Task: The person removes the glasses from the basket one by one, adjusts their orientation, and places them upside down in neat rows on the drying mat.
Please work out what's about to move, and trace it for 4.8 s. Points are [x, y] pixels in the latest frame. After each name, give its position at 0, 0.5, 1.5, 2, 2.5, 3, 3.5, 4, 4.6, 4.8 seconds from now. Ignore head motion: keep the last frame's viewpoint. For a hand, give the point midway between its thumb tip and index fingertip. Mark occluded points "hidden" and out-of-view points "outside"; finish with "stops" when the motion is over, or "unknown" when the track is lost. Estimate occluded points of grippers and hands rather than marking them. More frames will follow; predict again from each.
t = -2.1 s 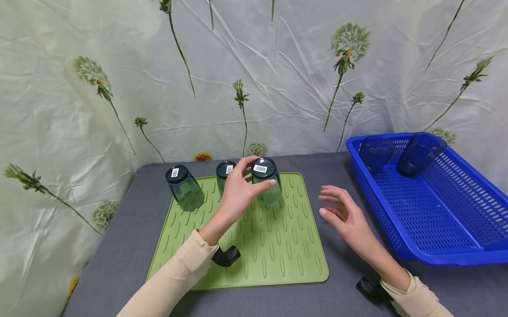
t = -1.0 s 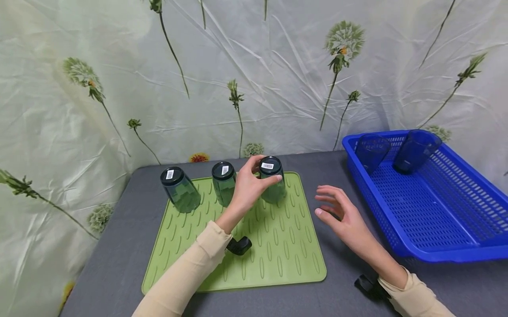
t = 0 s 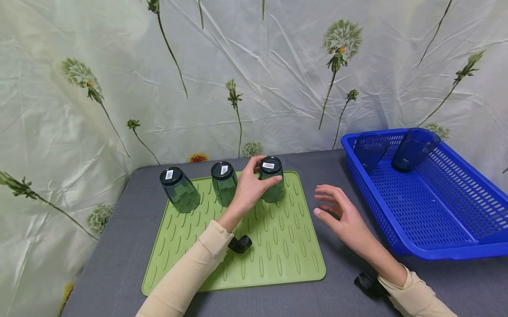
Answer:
left hand: [272, 167] [270, 165] [255, 172] [245, 187] [244, 217] [243, 240] [241, 247] [239, 244] stops
right hand: [314, 200] [314, 201] [314, 201] [314, 201] [314, 201] [312, 205] [311, 210] [313, 213] [327, 209] [333, 208]

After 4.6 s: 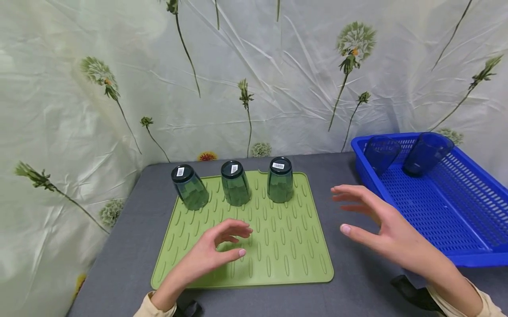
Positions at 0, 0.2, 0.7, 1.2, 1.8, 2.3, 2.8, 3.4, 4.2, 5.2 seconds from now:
right hand: [338, 210] [343, 210] [357, 209] [371, 193] [375, 158] [379, 140] [377, 137] [378, 139] [378, 146] [383, 150]

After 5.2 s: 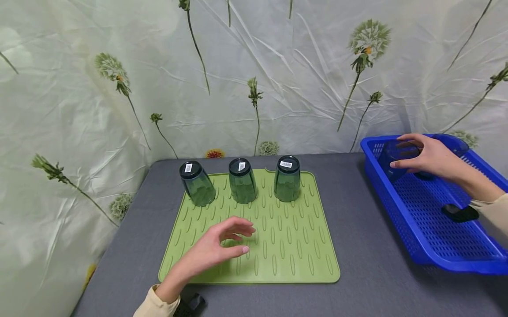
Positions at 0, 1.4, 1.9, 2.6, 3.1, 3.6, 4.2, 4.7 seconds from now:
dark translucent drinking glass: [398, 159] [419, 137] [414, 132] [401, 134] [384, 140] [370, 150] [349, 168] [332, 178]
left hand: [248, 239] [247, 237] [247, 236] [247, 236] [247, 237] [247, 235] [241, 223] [235, 213]
right hand: [394, 151] [429, 128] [434, 127] [432, 129] [416, 138] [401, 151] [378, 167] [359, 175]

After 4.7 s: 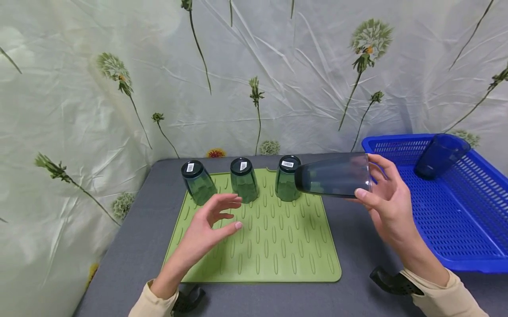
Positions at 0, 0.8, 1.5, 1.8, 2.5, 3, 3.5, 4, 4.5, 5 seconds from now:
dark translucent drinking glass: [334, 176] [312, 194] [294, 214] [288, 221] [282, 224] [278, 221] [270, 219] [257, 221] [251, 219] [239, 216]
left hand: [237, 212] [244, 216] [255, 225] [259, 230] [258, 230] [252, 226] [245, 222] [236, 217] [231, 214] [220, 206]
right hand: [361, 174] [336, 192] [316, 210] [310, 217] [303, 219] [302, 217] [313, 205] [323, 193] [329, 188] [331, 186]

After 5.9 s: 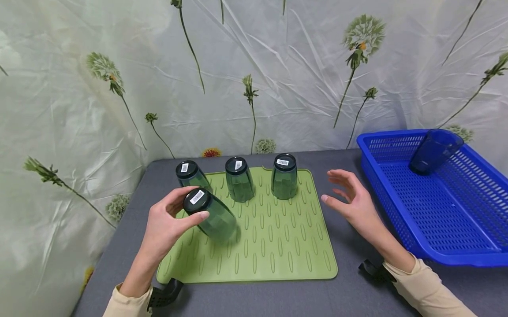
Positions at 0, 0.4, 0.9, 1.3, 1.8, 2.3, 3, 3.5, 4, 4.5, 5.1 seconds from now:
dark translucent drinking glass: [210, 215] [199, 214] [188, 216] [183, 222] [182, 228] stops
left hand: [199, 202] [189, 200] [179, 202] [173, 211] [173, 217] [173, 216] [172, 211] [175, 199] [193, 198] [225, 209] [249, 227]

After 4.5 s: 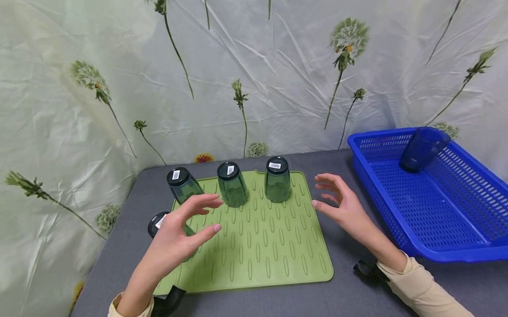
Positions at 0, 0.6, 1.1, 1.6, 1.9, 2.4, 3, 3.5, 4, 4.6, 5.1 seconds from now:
left hand: [217, 215] [242, 233] [247, 244] [242, 245] stops
right hand: [314, 189] [313, 191] [315, 197] [330, 204] [341, 206] [368, 196] [387, 159] [406, 129] [424, 114] [431, 115] [432, 119]

